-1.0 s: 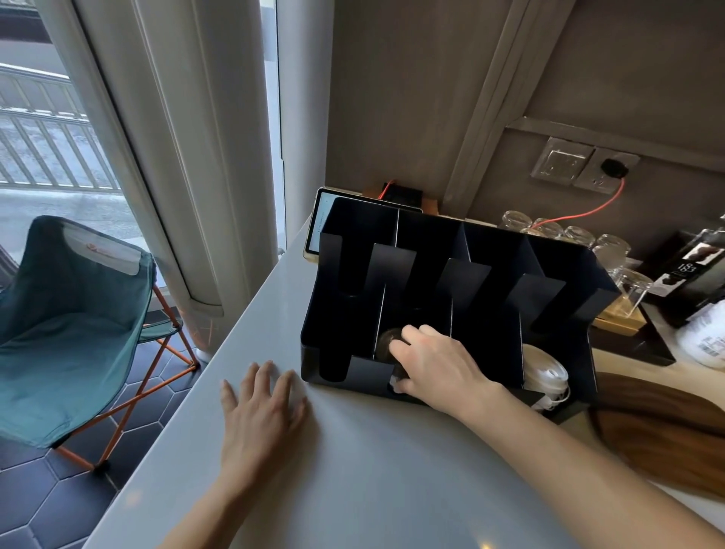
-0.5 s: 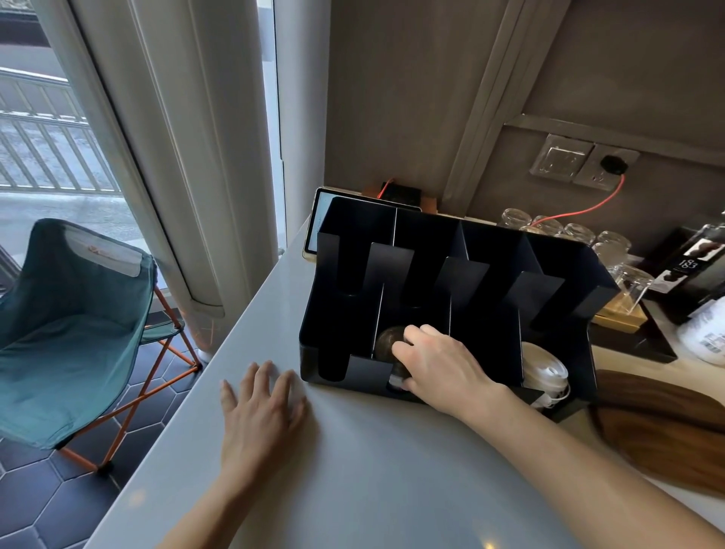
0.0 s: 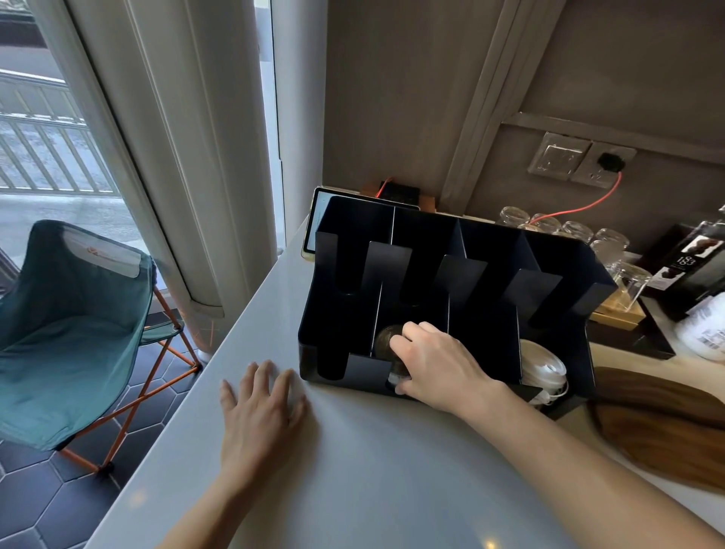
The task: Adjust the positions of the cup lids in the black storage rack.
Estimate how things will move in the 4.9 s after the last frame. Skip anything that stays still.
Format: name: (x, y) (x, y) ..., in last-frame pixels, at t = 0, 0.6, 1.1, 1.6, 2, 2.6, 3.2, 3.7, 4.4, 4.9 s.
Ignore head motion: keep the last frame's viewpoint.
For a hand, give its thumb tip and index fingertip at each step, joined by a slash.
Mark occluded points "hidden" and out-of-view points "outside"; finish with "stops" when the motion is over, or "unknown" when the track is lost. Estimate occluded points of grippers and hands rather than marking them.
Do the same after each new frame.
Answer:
stack of clear plastic cup lids: (389, 343) (404, 352) (404, 352) (393, 346) (393, 347) (391, 345) (388, 342) (389, 343) (403, 349) (403, 349)
left hand: (300, 398)/(286, 383) (298, 403)/(287, 391) (326, 421)/(310, 398) (326, 422)/(311, 401) (326, 422)/(311, 400) (326, 421)/(312, 400) (326, 421)/(312, 400) (327, 422)/(312, 403) (329, 426)/(312, 406) (379, 433)/(351, 417)
right hand: (390, 379)/(402, 354) (468, 355)/(462, 341) (440, 365)/(430, 354) (411, 366)/(409, 361) (410, 365)/(409, 360) (409, 365)/(410, 359) (410, 372)/(407, 362) (413, 374)/(413, 365) (471, 346)/(467, 327) (566, 383)/(563, 359)

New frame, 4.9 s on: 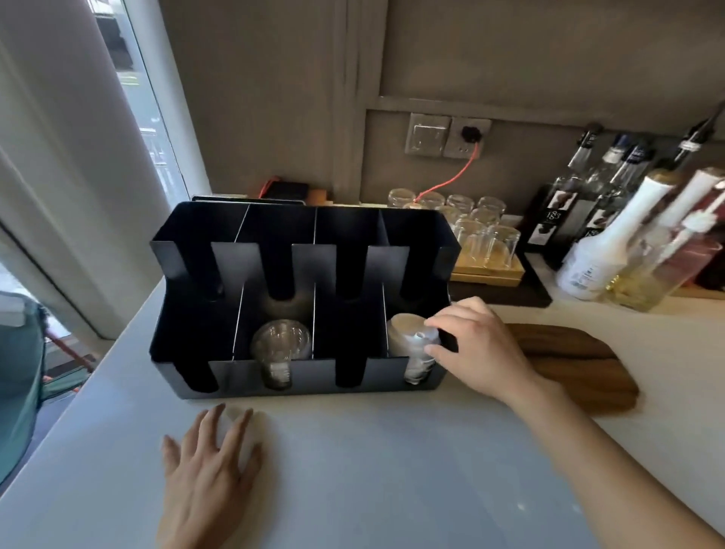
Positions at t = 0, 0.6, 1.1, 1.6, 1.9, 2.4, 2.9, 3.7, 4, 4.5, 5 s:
left hand: (258, 437)/(242, 427) (269, 447)/(250, 431) stops
right hand: (431, 348)/(427, 325) (426, 356)/(426, 362) (426, 353)/(419, 359) (421, 355)/(414, 361) (421, 355)/(413, 355) (436, 339)/(431, 346) (434, 348)/(428, 358) (422, 351)/(421, 355) (424, 354)/(428, 365) (422, 350)/(420, 356) (417, 349)/(408, 351)

